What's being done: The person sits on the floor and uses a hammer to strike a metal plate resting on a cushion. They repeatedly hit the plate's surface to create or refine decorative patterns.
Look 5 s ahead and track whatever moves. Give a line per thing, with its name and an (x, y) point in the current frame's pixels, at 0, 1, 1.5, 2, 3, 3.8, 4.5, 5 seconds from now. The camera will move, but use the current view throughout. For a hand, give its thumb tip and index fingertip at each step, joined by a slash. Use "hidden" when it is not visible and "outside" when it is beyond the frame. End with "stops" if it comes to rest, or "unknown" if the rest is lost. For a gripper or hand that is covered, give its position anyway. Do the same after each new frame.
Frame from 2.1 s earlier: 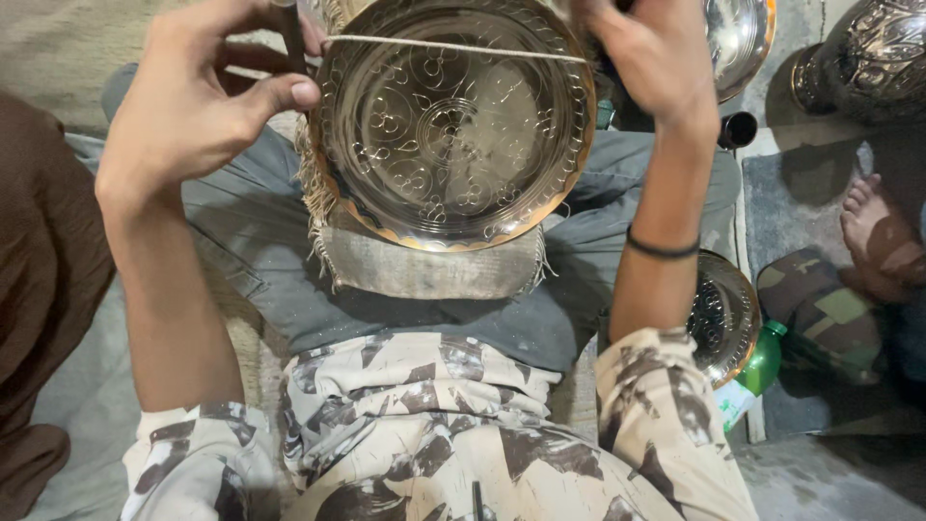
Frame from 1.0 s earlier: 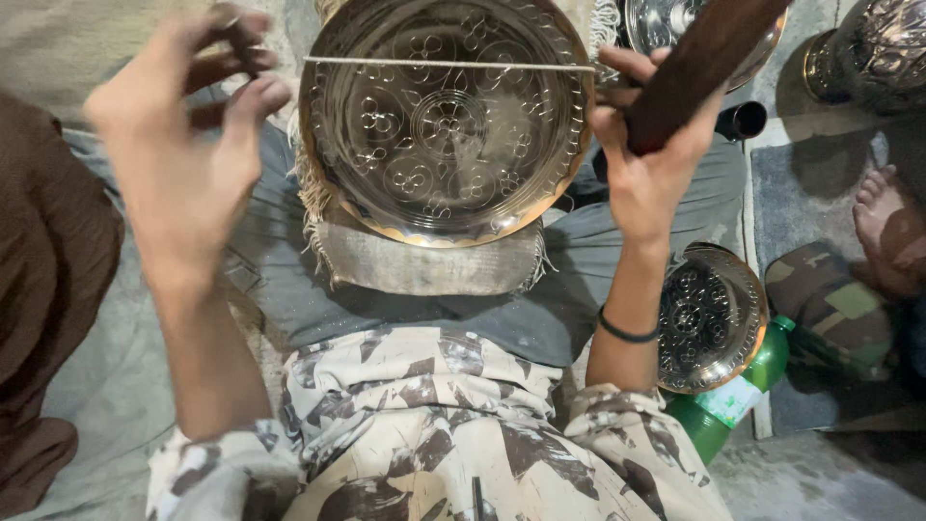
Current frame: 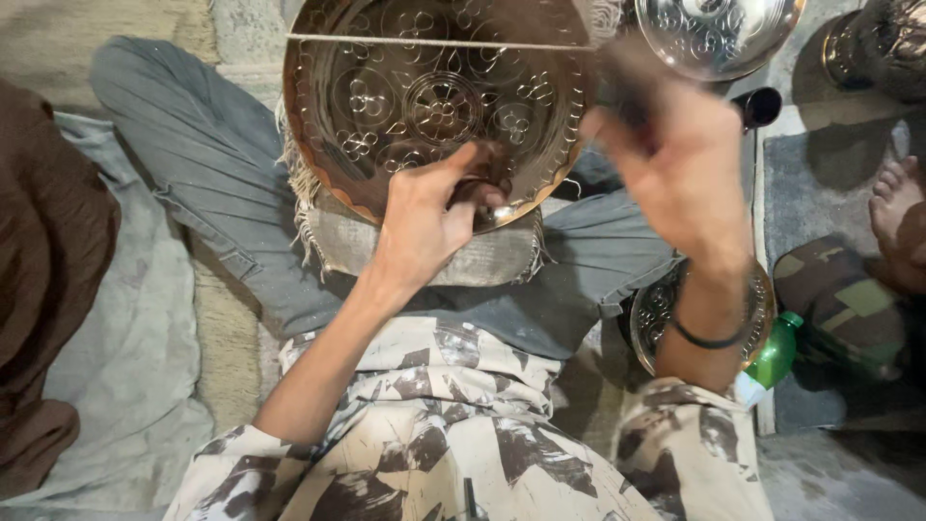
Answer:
small metal punch: (485, 168) (530, 206) (499, 175) (506, 179) (494, 178) (506, 183) (495, 175) (521, 202)
wooden mallet stick with red tape: (631, 84) (628, 184) (658, 156) (635, 139) (708, 77) (778, 175) (559, 146) (576, 178)
left hand: (475, 191)/(498, 150) (478, 222)/(533, 196) (478, 192)/(509, 160) (485, 194)/(512, 164) (473, 199)/(500, 165) (479, 200)/(506, 162) (477, 198)/(503, 165) (472, 214)/(523, 188)
right hand: (614, 113)/(656, 31) (625, 215)/(659, 174) (595, 205)/(642, 176) (608, 160)/(633, 121) (631, 133)/(733, 36) (650, 204)/(737, 191) (615, 188)/(629, 143) (608, 210)/(636, 168)

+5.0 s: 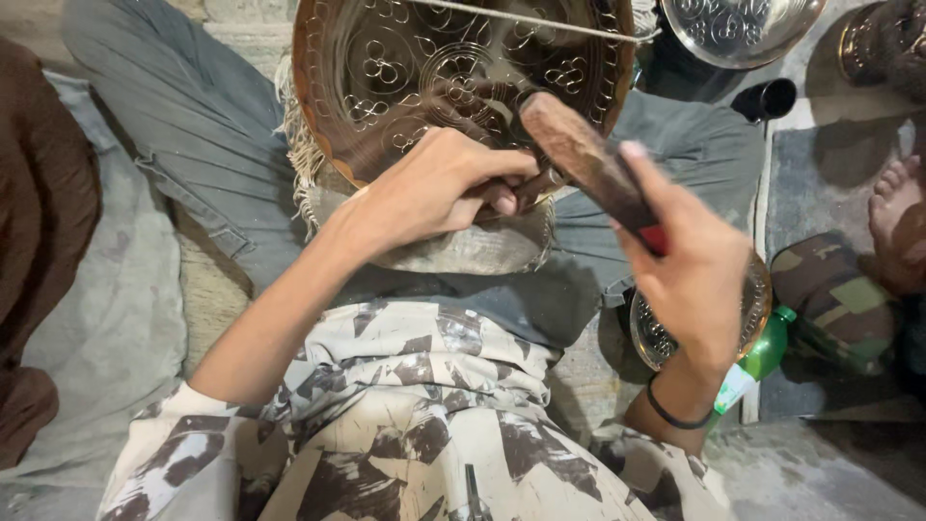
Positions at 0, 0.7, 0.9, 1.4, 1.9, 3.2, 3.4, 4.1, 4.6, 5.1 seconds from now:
small metal punch: (532, 188) (539, 178) (525, 183) (485, 159) (445, 167) (526, 199) (520, 182) (501, 158) (435, 157) (498, 165)
wooden mallet stick with red tape: (590, 166) (823, 171) (575, 160) (525, 122) (512, 111) (662, 201) (591, 213) (619, 132) (472, 113) (562, 128)
left hand: (481, 198)/(535, 173) (479, 193)/(540, 158) (483, 195)/(537, 158) (464, 177)/(495, 142) (442, 186)/(451, 141) (469, 211)/(529, 186) (474, 202)/(527, 170) (449, 181)/(496, 149) (427, 184)/(442, 131) (473, 190)/(506, 153)
right hand: (621, 201)/(655, 159) (704, 175)/(832, 155) (635, 198)/(742, 159) (614, 187)/(606, 97) (623, 124)/(541, 60) (622, 246)/(707, 206) (589, 258)/(631, 198) (610, 201)/(637, 132) (587, 146)/(510, 64) (595, 194)/(614, 129)

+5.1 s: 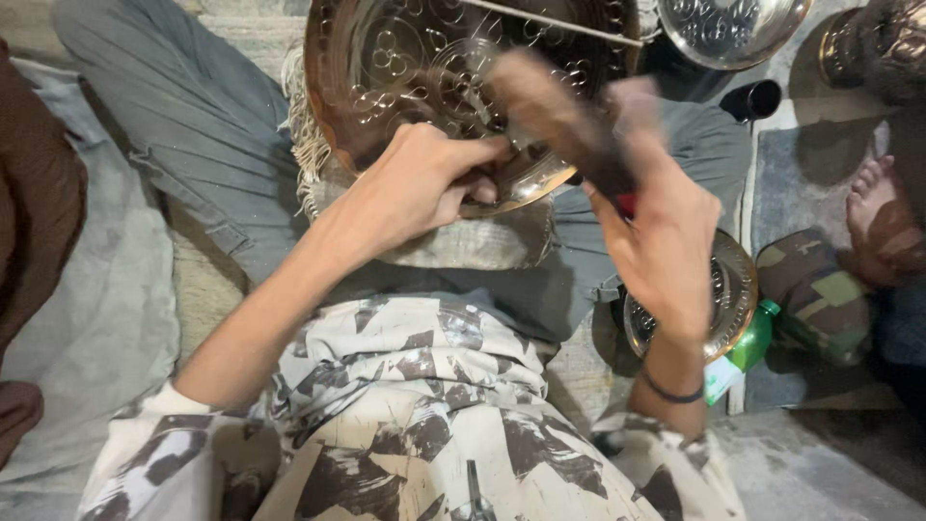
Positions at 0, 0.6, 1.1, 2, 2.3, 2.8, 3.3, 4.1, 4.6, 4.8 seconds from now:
small metal punch: (499, 159) (521, 191) (516, 176) (418, 158) (404, 163) (421, 121) (349, 25) (507, 119) hidden hidden
wooden mallet stick with red tape: (561, 123) (761, 198) (761, 212) (472, 115) (521, 101) (703, 71) (685, 67) (728, 88) (697, 47) (708, 47)
left hand: (474, 183)/(507, 148) (459, 204)/(512, 186) (457, 193)/(520, 153) (420, 177)/(426, 150) (417, 170)/(413, 140) (428, 137)/(428, 97) (382, 83)/(376, 37) (517, 157)/(521, 111) unknown
right hand: (593, 189)/(613, 125) (616, 201)/(706, 177) (630, 195)/(739, 187) (601, 111)/(495, 45) (619, 148)/(568, 48) (607, 114)/(674, 91) (624, 113)/(682, 69) (633, 130)/(671, 100) (622, 92)/(664, 40) (624, 88)/(677, 28)

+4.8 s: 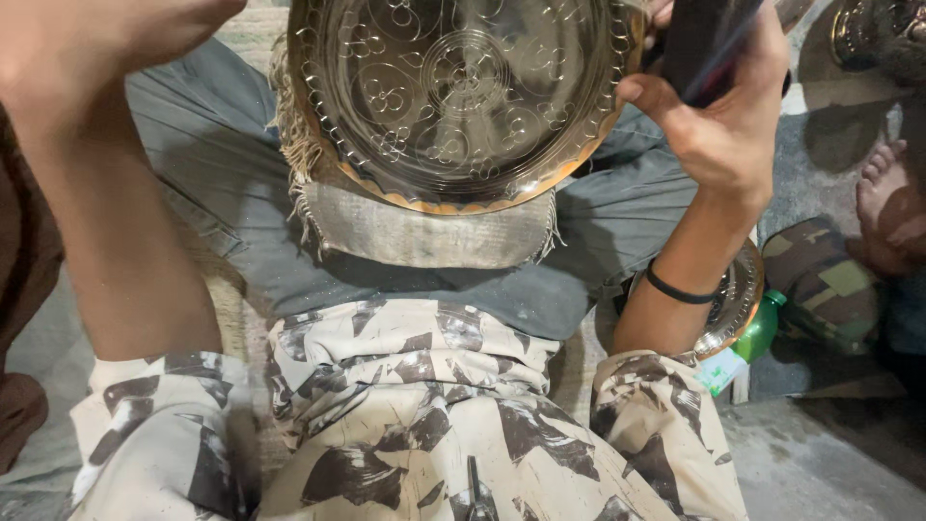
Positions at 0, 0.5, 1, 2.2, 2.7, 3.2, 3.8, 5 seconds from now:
small metal punch: hidden hidden (520, 130) (549, 176) (547, 156) (517, 157) (475, 141) (538, 186)
wooden mallet stick with red tape: (709, 43) (743, 88) (737, 107) (626, 169) (675, 133) (574, 124) (598, 42) (764, 170)
right hand: (622, 86)/(676, 24) (643, 123)/(701, 86) (652, 147)/(680, 113) (643, 198)/(661, 144) (665, 166)/(738, 127) (653, 163)/(620, 95) (648, 103)/(601, 39) (636, 190)/(733, 138)

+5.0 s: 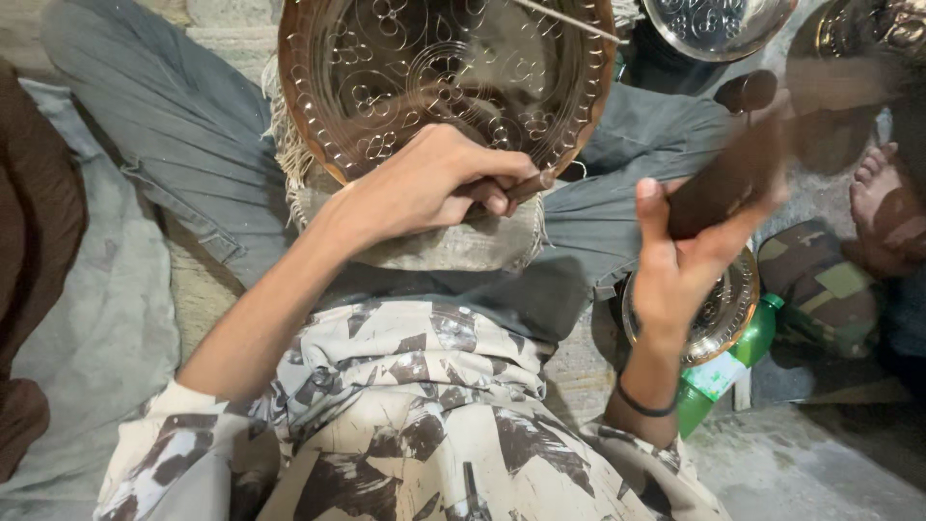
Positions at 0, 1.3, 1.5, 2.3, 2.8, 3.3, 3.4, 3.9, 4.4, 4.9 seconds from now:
small metal punch: (527, 188) (476, 153) (463, 154) (465, 141) (505, 168) (522, 192) (514, 183) (503, 173) (452, 158) (445, 150)
wooden mallet stick with red tape: (745, 166) (526, 99) (488, 106) (560, 32) (602, 110) (680, 161) (572, 181) (668, 166) (468, 116) (596, 38)
left hand: (472, 199)/(528, 176) (472, 181)/(490, 146) (448, 180)/(472, 149) (438, 181)/(462, 147) (477, 188)/(506, 158) (465, 201)/(517, 180) (466, 201)/(511, 178) (470, 193)/(506, 161) (429, 184)/(452, 130) (426, 184)/(449, 141)
right hand: (623, 190)/(713, 137) (596, 156)/(600, 68) (593, 140)/(545, 64) (600, 122)/(593, 5) (595, 195)/(621, 131) (590, 227)/(651, 176) (582, 234)/(618, 177) (599, 197)/(748, 140) (563, 130)/(537, 53) (571, 109)/outside

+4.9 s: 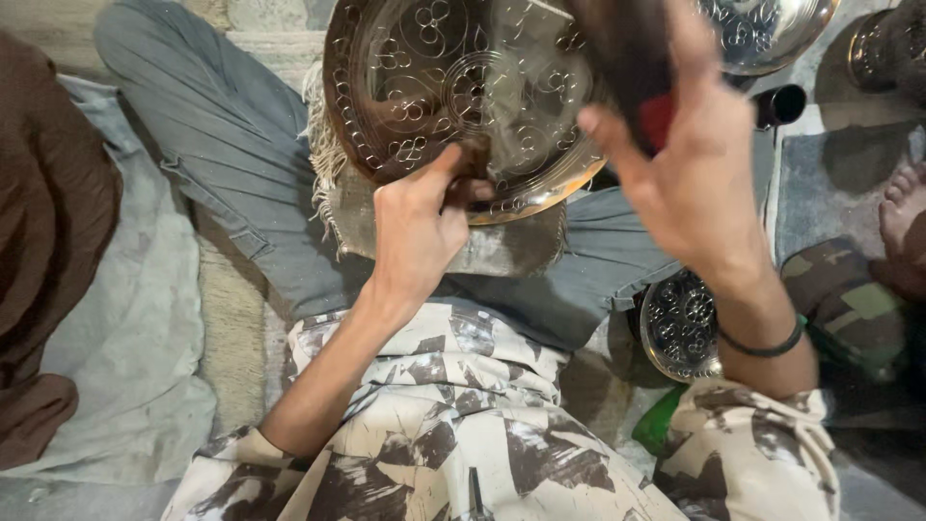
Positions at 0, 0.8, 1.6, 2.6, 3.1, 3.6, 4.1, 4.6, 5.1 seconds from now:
small metal punch: (472, 159) (517, 177) (509, 189) (429, 190) (471, 158) (522, 187) (527, 186) (511, 179) (467, 166)
wooden mallet stick with red tape: (625, 58) (580, 187) (550, 159) (471, 127) (568, 93) (692, 155) (655, 177) (578, 167) (474, 123)
left hand: (452, 191)/(476, 151) (487, 203)/(526, 179) (477, 204)/(529, 172) (460, 188)/(440, 179) (459, 183)/(476, 158) (480, 198)/(521, 176) (473, 199)/(525, 170) (463, 202)/(523, 171) (440, 190)/(461, 151)
right hand: (597, 123)/(604, 9) (591, 245)/(634, 178) (601, 214)/(636, 150) (635, 150)/(531, 109) (603, 173)/(594, 58) (607, 236)/(681, 171) (611, 249)/(701, 196) (595, 224)/(682, 141) (575, 155)/(558, 94)

